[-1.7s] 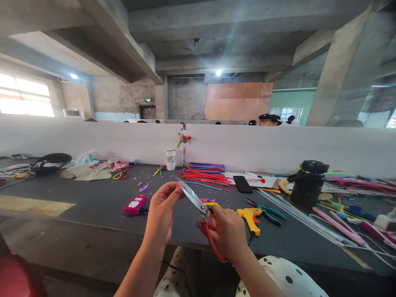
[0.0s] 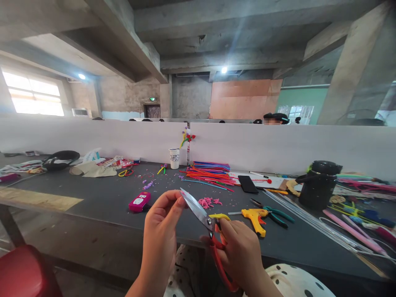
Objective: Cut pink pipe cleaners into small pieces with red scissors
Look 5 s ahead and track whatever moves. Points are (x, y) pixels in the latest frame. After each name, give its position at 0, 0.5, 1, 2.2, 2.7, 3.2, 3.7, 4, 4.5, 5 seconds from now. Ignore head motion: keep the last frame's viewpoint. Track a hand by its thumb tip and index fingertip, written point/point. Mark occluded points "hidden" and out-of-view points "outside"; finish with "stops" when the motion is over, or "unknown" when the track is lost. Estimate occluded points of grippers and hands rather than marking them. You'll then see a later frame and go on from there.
scissors with red and yellow handles: (210, 224) (210, 223) (209, 224) (214, 219) (218, 212) (222, 211) (221, 211) (222, 220) (213, 227) (213, 227)
short pink pipe cleaner piece: (182, 195) (183, 195) (181, 195) (194, 206) (210, 227) (212, 222) (215, 222) (195, 201) (187, 199) (186, 199)
left hand: (182, 199)/(182, 196) (183, 198)/(184, 196) (182, 199)/(182, 195) (195, 208)/(195, 215) (216, 230)/(210, 236) (215, 223)/(212, 230) (214, 225)/(216, 231) (197, 205)/(197, 205) (189, 204)/(191, 204) (186, 204)/(188, 205)
right hand: (210, 230)/(218, 236) (209, 232)/(219, 239) (209, 232)/(219, 241) (207, 233)/(212, 239) (210, 225)/(213, 228) (212, 221)/(215, 225) (214, 221)/(217, 224) (216, 229)/(218, 227) (212, 235)/(218, 235) (212, 235)/(219, 238)

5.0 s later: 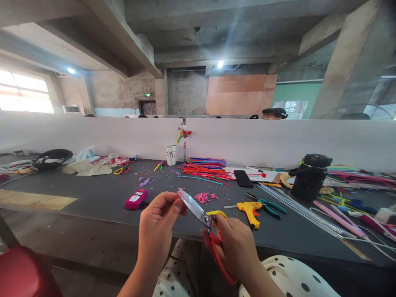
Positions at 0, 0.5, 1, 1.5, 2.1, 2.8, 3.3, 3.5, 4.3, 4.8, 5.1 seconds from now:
scissors with red and yellow handles: (208, 221) (207, 221) (206, 221) (206, 220) (208, 221) (208, 226) (207, 225) (207, 225) (232, 203) (225, 202) (220, 206)
short pink pipe cleaner piece: (180, 195) (180, 194) (179, 194) (178, 193) (182, 191) (180, 192) (180, 192) (180, 191) (208, 215) (212, 222) (212, 220)
left hand: (180, 200)/(183, 201) (181, 199)/(183, 201) (179, 199)/(182, 200) (179, 199)/(181, 200) (183, 195)/(187, 199) (181, 197)/(183, 197) (181, 198)/(182, 199) (181, 197)/(183, 200) (208, 215)/(209, 224) (214, 221)/(213, 225) (212, 223)/(212, 227)
right hand: (207, 229)/(214, 231) (206, 229)/(214, 234) (205, 230)/(214, 236) (205, 229)/(215, 236) (205, 231)/(212, 229) (205, 233)/(213, 236) (207, 230)/(215, 237) (207, 230)/(216, 238) (216, 211)/(217, 218) (214, 217)/(216, 221) (214, 217)/(213, 221)

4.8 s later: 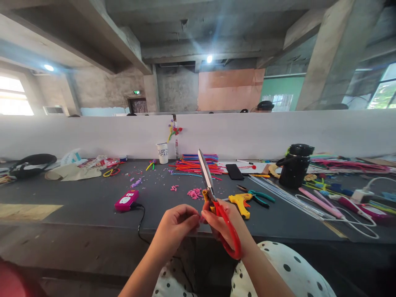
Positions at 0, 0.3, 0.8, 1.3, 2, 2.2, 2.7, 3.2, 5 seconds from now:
scissors with red and yellow handles: (212, 197) (209, 201) (201, 216) (200, 217) (199, 217) (199, 218) (199, 214) (184, 209) (202, 199)
short pink pipe cleaner piece: (200, 218) (200, 216) (169, 195) (169, 192) (169, 192) (168, 192) (158, 191) (134, 188) (185, 177)
left hand: (201, 217)/(201, 221) (200, 219)/(201, 223) (169, 200)/(171, 199) (171, 198)/(174, 199) (170, 198)/(172, 197) (169, 198)/(172, 197) (159, 195)/(161, 196) (135, 192)/(138, 193) (186, 178)/(185, 178)
right hand: (202, 212)/(204, 217) (202, 213)/(202, 217) (198, 229)/(205, 228) (199, 225)/(204, 225) (199, 225)/(206, 229) (198, 225)/(205, 229) (192, 226)/(200, 220) (177, 221)/(187, 212) (200, 203)/(204, 204)

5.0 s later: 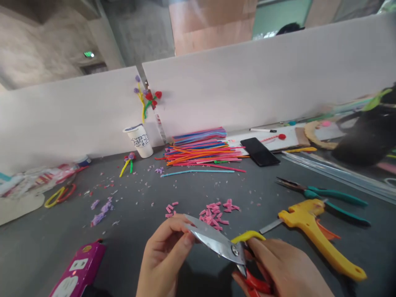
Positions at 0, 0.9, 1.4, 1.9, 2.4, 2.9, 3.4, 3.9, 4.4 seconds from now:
scissors with red and yellow handles: (236, 252) (234, 252) (242, 219) (225, 219) (232, 233) (229, 245) stops
short pink pipe cleaner piece: (189, 229) (190, 226) (207, 233) (221, 247) (194, 218) (186, 218) stops
left hand: (193, 234)/(192, 233) (195, 230)/(194, 232) (208, 234)/(213, 244) (224, 251)/(226, 255) (196, 223)/(196, 227) (190, 224)/(191, 225) stops
right hand: (237, 269)/(247, 267) (237, 270)/(249, 267) (230, 238)/(234, 243) (222, 248)/(227, 248) (236, 266)/(249, 252) (235, 270)/(245, 250) (230, 266)/(245, 254) (231, 267)/(244, 256) (233, 268)/(245, 259)

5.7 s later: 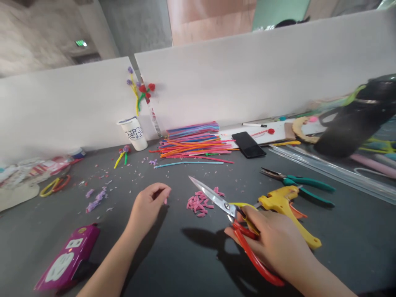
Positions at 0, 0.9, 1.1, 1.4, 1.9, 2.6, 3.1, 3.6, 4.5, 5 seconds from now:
scissors with red and yellow handles: (230, 210) (227, 220) (221, 221) (223, 221) (214, 226) (215, 225) (215, 225) (215, 225) (214, 225) (222, 221)
short pink pipe cleaner piece: hidden (189, 206) (184, 203) (181, 201) (183, 206) (176, 201) (176, 202) (176, 201) (174, 202) (180, 203)
left hand: (169, 190)/(173, 194) (189, 208)/(191, 206) (187, 206)/(187, 209) (182, 205)/(183, 210) (183, 214)/(184, 214) (178, 206)/(178, 204) (179, 205)/(179, 203) (178, 206)/(179, 203) (177, 206)/(178, 204) (183, 206)/(184, 208)
right hand: (232, 226)/(244, 227) (226, 248)/(244, 243) (221, 245)/(237, 242) (219, 247)/(231, 230) (212, 247)/(225, 236) (212, 245)/(226, 235) (214, 242)/(227, 236) (215, 242)/(228, 238) (215, 242)/(229, 238) (217, 240)/(233, 242)

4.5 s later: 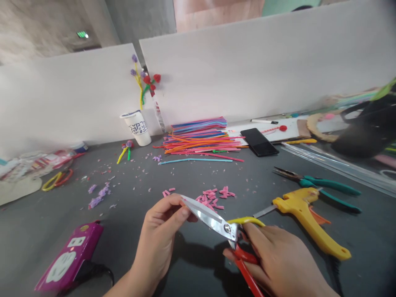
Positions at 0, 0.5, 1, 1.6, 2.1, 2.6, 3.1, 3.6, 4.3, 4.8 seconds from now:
scissors with red and yellow handles: (228, 229) (237, 225) (230, 211) (224, 212) (230, 223) (227, 226) (226, 226) (225, 227) stops
short pink pipe cleaner piece: (185, 204) (191, 204) (224, 242) (216, 228) (188, 202) (187, 202) (185, 203) (184, 204) (188, 202) (188, 201)
left hand: (188, 208)/(189, 206) (194, 208)/(196, 211) (226, 243)/(225, 246) (213, 235)/(219, 242) (191, 207)/(192, 206) (189, 208)/(190, 205) (190, 207)/(191, 207) (189, 207)/(190, 206) (189, 207)/(190, 205) (190, 205)/(193, 206)
right hand: (230, 249)/(245, 243) (232, 247)/(249, 249) (223, 233)/(230, 238) (222, 233)/(234, 238) (228, 249)/(243, 234) (227, 247)/(242, 234) (226, 246)/(242, 237) (228, 247)/(244, 241) (229, 252)/(241, 243) (227, 252)/(241, 245)

